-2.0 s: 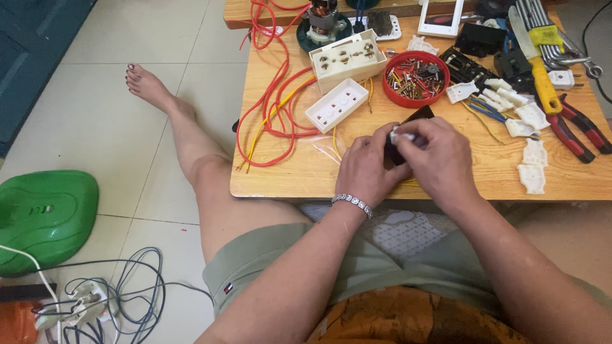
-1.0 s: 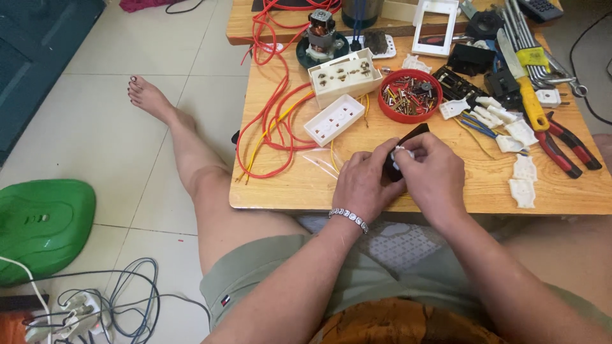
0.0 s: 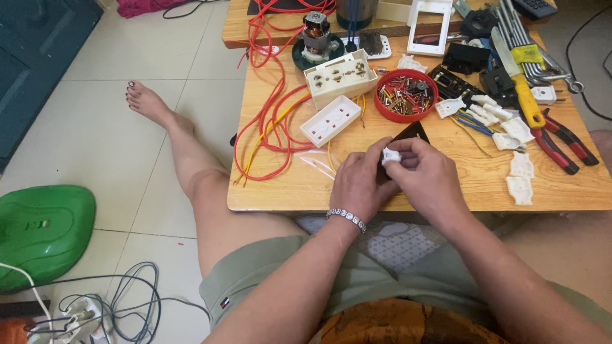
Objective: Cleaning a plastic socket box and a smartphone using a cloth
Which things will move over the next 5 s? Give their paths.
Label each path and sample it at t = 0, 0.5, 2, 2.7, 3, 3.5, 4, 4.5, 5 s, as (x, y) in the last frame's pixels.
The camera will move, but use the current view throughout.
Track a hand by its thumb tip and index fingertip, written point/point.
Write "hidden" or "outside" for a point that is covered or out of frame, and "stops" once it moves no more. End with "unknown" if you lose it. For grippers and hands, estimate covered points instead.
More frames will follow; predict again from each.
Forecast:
small white cloth: (391, 156) (392, 156) (395, 169) (407, 167) (397, 166) (396, 154) (395, 168) (419, 161) (414, 154)
left hand: (397, 183)/(386, 139) (397, 182)/(388, 140) (396, 181)/(390, 140) (398, 174)/(399, 144) (383, 153)/(384, 142) (383, 156)/(381, 149) (383, 155)/(382, 150) (383, 155)/(383, 154) (389, 166)/(382, 153)
right hand: (390, 168)/(392, 152) (391, 162)/(396, 158) (396, 179)/(397, 171) (409, 175)/(410, 169) (396, 176)/(397, 164) (395, 163)/(398, 155) (406, 175)/(397, 171) (422, 169)/(422, 161) (416, 162)/(416, 148)

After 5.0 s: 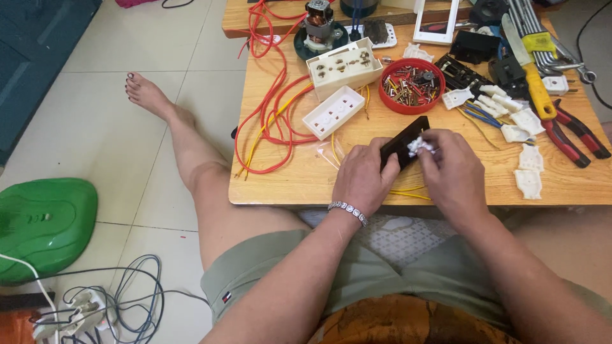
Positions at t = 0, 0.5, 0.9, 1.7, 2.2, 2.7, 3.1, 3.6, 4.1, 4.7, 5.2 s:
small white cloth: (419, 146) (417, 142) (411, 151) (408, 139) (413, 144) (420, 133) (416, 130) (423, 141) (422, 144) (434, 131) (429, 121)
left hand: (393, 159)/(386, 146) (395, 161)/(388, 147) (395, 154)/(391, 140) (393, 156)/(391, 142) (394, 159)/(391, 142) (395, 159)/(396, 136) stops
right hand: (421, 155)/(421, 141) (417, 147)/(422, 139) (408, 156)/(408, 147) (408, 147)/(410, 142) (415, 153)/(416, 144) (423, 143)/(424, 133) (419, 139)/(419, 131) (423, 148)/(428, 146) (422, 152)/(424, 147) (438, 133)/(438, 131) (430, 127)/(431, 121)

